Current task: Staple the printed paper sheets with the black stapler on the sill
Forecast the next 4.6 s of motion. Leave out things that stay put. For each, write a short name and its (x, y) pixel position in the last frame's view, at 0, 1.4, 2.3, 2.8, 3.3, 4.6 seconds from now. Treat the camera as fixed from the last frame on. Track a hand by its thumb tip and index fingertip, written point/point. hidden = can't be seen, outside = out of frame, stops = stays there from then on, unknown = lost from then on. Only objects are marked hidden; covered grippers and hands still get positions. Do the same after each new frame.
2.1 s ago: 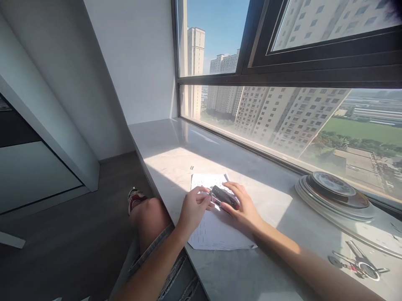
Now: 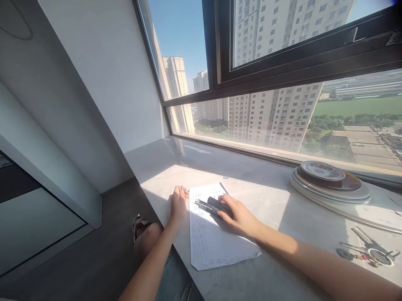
black stapler: (218, 209) (217, 208) (216, 208) (216, 208) (231, 208) (231, 208)
printed paper sheets: (219, 228) (219, 228) (219, 228) (219, 228) (219, 228) (220, 215)
left hand: (184, 190)/(187, 195) (203, 207)/(206, 205) (198, 215)/(199, 198) (189, 208)/(192, 198) (175, 207)/(183, 202) (175, 208)/(182, 203)
right hand: (221, 212)/(219, 207) (219, 211)/(220, 209) (219, 212)/(219, 208) (218, 213)/(216, 208) (217, 188)/(215, 188) (214, 188)/(212, 180)

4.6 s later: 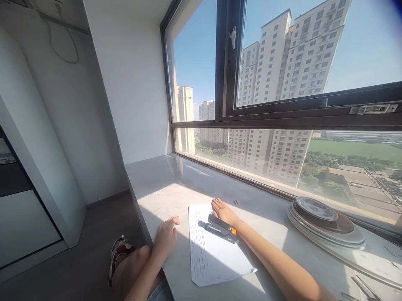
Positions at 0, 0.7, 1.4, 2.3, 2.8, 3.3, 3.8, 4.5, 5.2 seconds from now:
black stapler: (222, 228) (222, 228) (222, 228) (222, 228) (222, 228) (209, 248) (207, 240) (221, 234) (248, 222)
printed paper sheets: (217, 245) (237, 254) (220, 247) (220, 247) (220, 247) (220, 247) (220, 247) (220, 247) (216, 242)
left hand: (171, 231)/(179, 226) (171, 230)/(179, 226) (170, 229)/(178, 224) (169, 221)/(174, 221) (170, 223)/(175, 222) (170, 228)/(176, 225) (193, 214)/(194, 215) (208, 242)/(206, 227) (215, 234)/(214, 221)
right hand: (212, 213)/(210, 204) (235, 220)/(228, 214) (215, 213)/(210, 204) (211, 213)/(207, 203) (217, 202)/(215, 202) (225, 236)/(222, 223) (223, 235)/(222, 229) (223, 233)/(219, 226) (243, 219)/(243, 214)

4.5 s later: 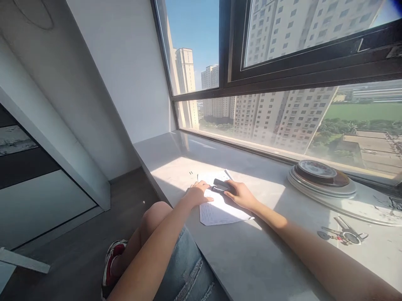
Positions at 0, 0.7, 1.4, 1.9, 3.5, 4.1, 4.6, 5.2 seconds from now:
black stapler: (223, 187) (246, 178) (240, 183) (239, 185) (239, 186) (235, 188) stops
left hand: (213, 199)/(212, 189) (219, 193)/(218, 184) (227, 201)/(231, 194) (229, 202)/(235, 194) (223, 197)/(225, 188) stops
right hand: (225, 192)/(223, 187) (244, 181)/(244, 178) (240, 185)/(239, 182) (238, 178)/(240, 184) (239, 175)/(236, 183) (235, 178)/(237, 189) (233, 180)/(235, 188) (229, 182)/(234, 186)

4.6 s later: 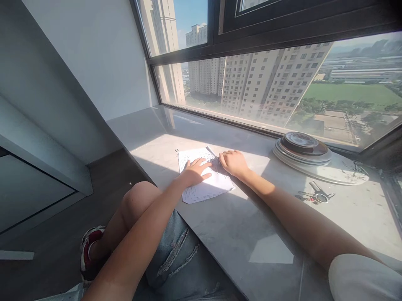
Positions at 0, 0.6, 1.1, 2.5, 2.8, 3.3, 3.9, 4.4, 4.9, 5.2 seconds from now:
black stapler: (222, 163) (222, 163) (228, 160) (205, 165) (208, 166) (207, 166) (206, 165) (203, 162) (207, 163) (207, 169)
left hand: (210, 174)/(212, 166) (210, 173)/(211, 166) (210, 173)/(211, 165) (188, 157)/(194, 155) (190, 158)/(195, 156) unknown
right hand: (220, 155)/(222, 163) (216, 157)/(221, 161) (215, 161)/(220, 162) (202, 167)/(205, 164) (211, 156)/(204, 161) unknown

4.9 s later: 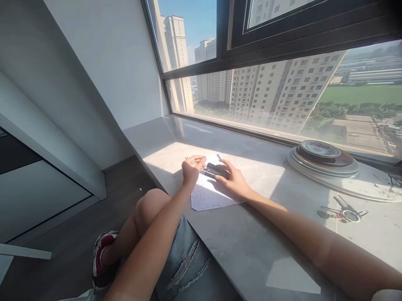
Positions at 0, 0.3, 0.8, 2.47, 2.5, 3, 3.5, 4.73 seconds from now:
black stapler: (217, 171) (218, 179) (221, 178) (208, 176) (208, 176) (214, 172) (216, 172) (220, 173)
left hand: (206, 158)/(205, 159) (215, 171)/(218, 174) (224, 171)/(217, 170) unknown
right hand: (217, 175)/(216, 162) (219, 174)/(212, 170) (221, 174)/(217, 173) (218, 169)/(218, 170) (217, 169)/(218, 170) (216, 175)/(216, 173) (216, 175)/(218, 175) (221, 177)/(225, 175)

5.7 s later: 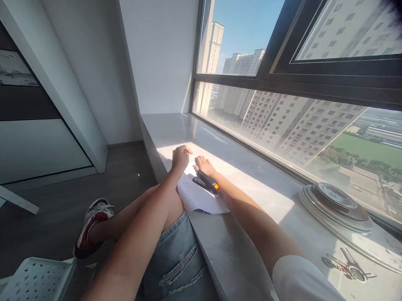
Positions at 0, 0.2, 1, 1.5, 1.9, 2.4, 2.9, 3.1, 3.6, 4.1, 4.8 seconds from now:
black stapler: (207, 182) (207, 182) (207, 182) (234, 190) (233, 188) (254, 178) (257, 190) (256, 190) (254, 192) (249, 191) (254, 193)
printed paper sheets: (201, 191) (224, 199) (224, 199) (224, 199) (224, 199) (224, 199) (225, 196) (226, 199) stops
left hand: (184, 155)/(191, 155) (184, 157)/(191, 157) (207, 177)/(210, 177) (211, 178)/(214, 178) (213, 181)/(218, 181) (216, 182)/(221, 183) (229, 197)/(241, 199) (229, 196)/(243, 197) (233, 199)/(247, 200) (239, 204)/(248, 203) (239, 204)/(246, 204)
right hand: (194, 166)/(196, 158) (189, 166)/(191, 157) (220, 170)/(219, 164) (234, 184)/(234, 183) (229, 190)/(229, 183) (248, 182)/(249, 175) (257, 195)/(256, 188) (255, 195)/(255, 189) (250, 181)/(256, 192) (248, 177)/(254, 192) (242, 185)/(245, 188)

